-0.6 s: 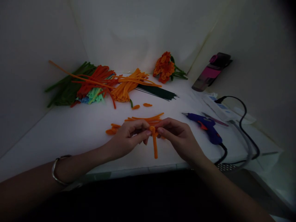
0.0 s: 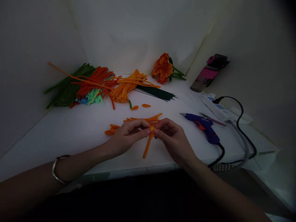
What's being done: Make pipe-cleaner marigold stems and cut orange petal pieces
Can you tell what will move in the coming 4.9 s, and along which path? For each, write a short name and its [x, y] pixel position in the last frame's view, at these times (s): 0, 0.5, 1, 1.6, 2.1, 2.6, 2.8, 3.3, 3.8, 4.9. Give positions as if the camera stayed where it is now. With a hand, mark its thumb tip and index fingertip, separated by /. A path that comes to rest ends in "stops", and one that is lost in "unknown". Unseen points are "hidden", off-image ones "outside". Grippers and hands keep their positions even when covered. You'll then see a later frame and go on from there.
short orange pipe cleaner: [151, 135] [144, 141] [146, 142] [148, 135] [150, 136] [152, 132] [152, 131] [151, 120] [151, 128] [152, 130]
left hand: [151, 130]/[152, 133] [151, 132]/[152, 137] [152, 137]/[155, 140] [151, 137]/[150, 146] [153, 138]/[150, 145] [152, 134]/[151, 142] [152, 133]/[151, 139] [142, 125]/[152, 121] [149, 126]/[151, 122] [153, 135]/[151, 132]
right hand: [153, 131]/[156, 129] [154, 134]/[148, 132] [155, 132]/[152, 134] [153, 136]/[149, 136] [155, 133]/[154, 136] [155, 126]/[156, 131] [154, 125]/[155, 131] [160, 122]/[158, 123] [157, 128]/[157, 120] [153, 131]/[155, 130]

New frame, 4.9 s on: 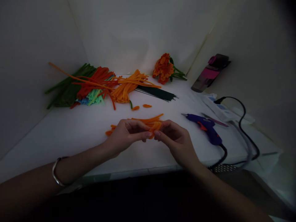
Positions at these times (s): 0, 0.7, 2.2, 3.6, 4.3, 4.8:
short orange pipe cleaner: [153, 131] [155, 131] [150, 137] [155, 137] [153, 139] [153, 134]
left hand: [154, 136]/[152, 133] [153, 129]/[153, 134] [153, 144]/[156, 137] [147, 140]/[155, 138] [153, 137]/[150, 145] [150, 131]/[148, 141]
right hand: [154, 132]/[157, 130] [154, 135]/[154, 129] [153, 139]/[162, 135] [155, 130]/[155, 144] [155, 139]/[157, 147] [155, 128]/[154, 147]

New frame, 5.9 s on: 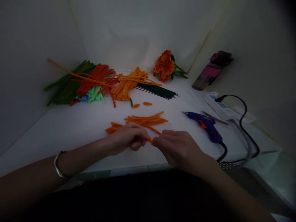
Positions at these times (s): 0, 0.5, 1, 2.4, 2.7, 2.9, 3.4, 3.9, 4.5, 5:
short orange pipe cleaner: [150, 141] [155, 138] [152, 141] [149, 128] [151, 130] [151, 131] [152, 135] [153, 134] [152, 127] [151, 128]
left hand: [149, 136]/[143, 144] [151, 140]/[151, 141] [154, 138]/[147, 146] [149, 123]/[145, 135] [151, 127]/[148, 138] [152, 130]/[147, 140] [154, 138]/[145, 145] [152, 135]/[152, 142] [149, 126]/[148, 133] [148, 126]/[145, 134]
right hand: [156, 144]/[157, 152] [158, 139]/[165, 145] [160, 141]/[158, 147] [154, 132]/[155, 141] [155, 130]/[154, 139] [154, 134]/[152, 138] [155, 133]/[157, 141] [156, 132]/[157, 140] [158, 124]/[161, 136] [157, 130]/[156, 135]

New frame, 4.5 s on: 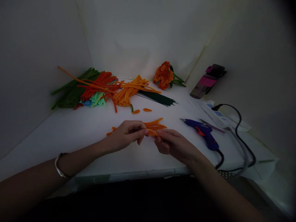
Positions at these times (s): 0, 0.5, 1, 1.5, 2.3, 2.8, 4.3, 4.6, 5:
short orange pipe cleaner: [152, 133] [151, 133] [116, 130] stops
short orange pipe cleaner: hidden hidden [146, 131] [152, 134] [150, 141] [150, 145] [157, 135] stops
left hand: [149, 131]/[148, 138] [148, 131]/[144, 139] [118, 128]/[110, 130] [134, 113]/[131, 122] [150, 138]/[141, 150] [152, 149]/[140, 157] [155, 140]/[154, 146] [154, 136]/[154, 141] [154, 138]/[152, 151]
right hand: [157, 130]/[159, 142] [156, 136]/[155, 141] [158, 136]/[161, 139] [161, 130]/[162, 130] [156, 134]/[153, 133] [149, 139]/[152, 143] [161, 131]/[161, 134] [162, 130]/[162, 133] [163, 130]/[164, 133]

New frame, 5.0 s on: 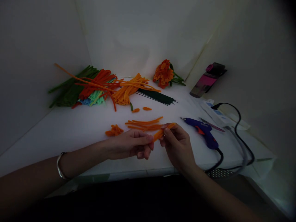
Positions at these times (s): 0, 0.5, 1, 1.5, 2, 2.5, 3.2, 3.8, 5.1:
short orange pipe cleaner: [159, 134] [158, 134] [152, 130] [148, 130] [150, 133] [153, 140] [149, 133] [147, 135] [153, 134]
left hand: [154, 137]/[152, 150] [154, 136]/[150, 149] [149, 129]/[149, 134] [147, 131]/[148, 132] [149, 133]/[151, 134] [151, 139]/[154, 140] [151, 133]/[149, 138] [148, 137]/[150, 137] [153, 132]/[151, 138]
right hand: [164, 129]/[164, 132] [164, 129]/[164, 132] [160, 138]/[156, 139] [154, 139]/[152, 137] [155, 139]/[152, 137] [154, 139]/[153, 144] [158, 139]/[151, 136] [152, 140]/[149, 141] [154, 134]/[151, 132]

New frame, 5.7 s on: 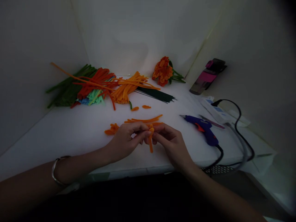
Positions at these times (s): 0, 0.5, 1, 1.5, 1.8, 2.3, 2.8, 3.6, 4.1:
short orange pipe cleaner: [151, 133] [150, 134] [150, 137] [146, 145] [143, 145] [145, 140] [149, 134] [151, 131] [149, 135]
left hand: [152, 132]/[152, 139] [151, 130]/[149, 137] [152, 132]/[148, 138] [152, 140]/[148, 144] [151, 143]/[149, 145] [153, 139]/[148, 143] [153, 136]/[147, 140] [152, 133]/[149, 138] [150, 130]/[153, 138]
right hand: [151, 133]/[152, 133] [153, 136]/[152, 137] [153, 138]/[156, 130] [151, 141]/[150, 136] [150, 138]/[151, 140] [153, 132]/[154, 136] [156, 129]/[157, 132] [156, 127]/[157, 129] [158, 126]/[158, 126]

